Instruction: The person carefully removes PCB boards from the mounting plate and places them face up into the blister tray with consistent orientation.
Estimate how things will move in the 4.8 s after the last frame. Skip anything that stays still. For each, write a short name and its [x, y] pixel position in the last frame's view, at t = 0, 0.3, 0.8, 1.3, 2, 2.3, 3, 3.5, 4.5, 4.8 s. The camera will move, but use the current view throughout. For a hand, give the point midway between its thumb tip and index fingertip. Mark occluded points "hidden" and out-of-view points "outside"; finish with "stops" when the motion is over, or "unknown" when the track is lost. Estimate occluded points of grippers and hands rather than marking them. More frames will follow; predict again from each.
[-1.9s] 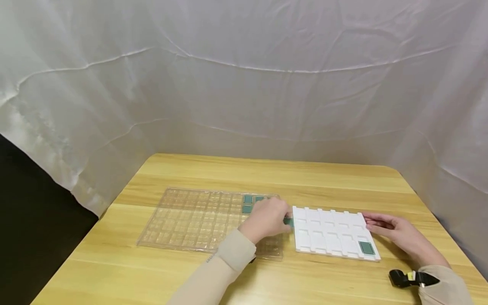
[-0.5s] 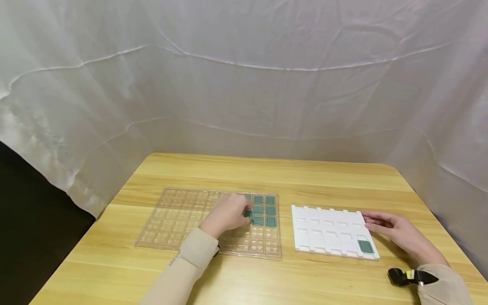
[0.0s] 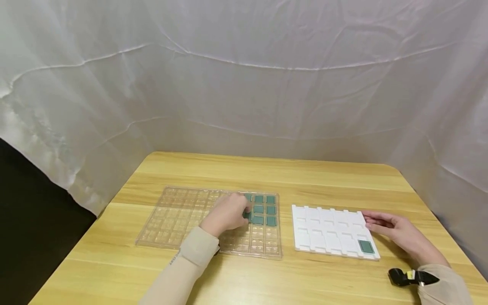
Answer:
left hand: [247, 222] [249, 220] [247, 220] [248, 221] [265, 217] [321, 228] [368, 252] [367, 250] [365, 247] [360, 242]

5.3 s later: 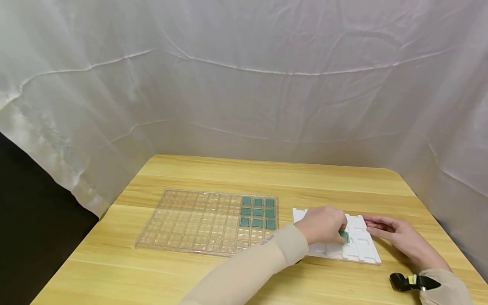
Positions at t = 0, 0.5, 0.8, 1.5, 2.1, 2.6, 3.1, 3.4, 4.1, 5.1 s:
small green PCB board: [344, 236] [331, 231] [323, 229] [299, 223] [281, 219] [271, 223] [264, 229] [258, 234] stops
left hand: [341, 239] [329, 234] [322, 233] [299, 227] [284, 223] [274, 226] [266, 230] [260, 237] stops

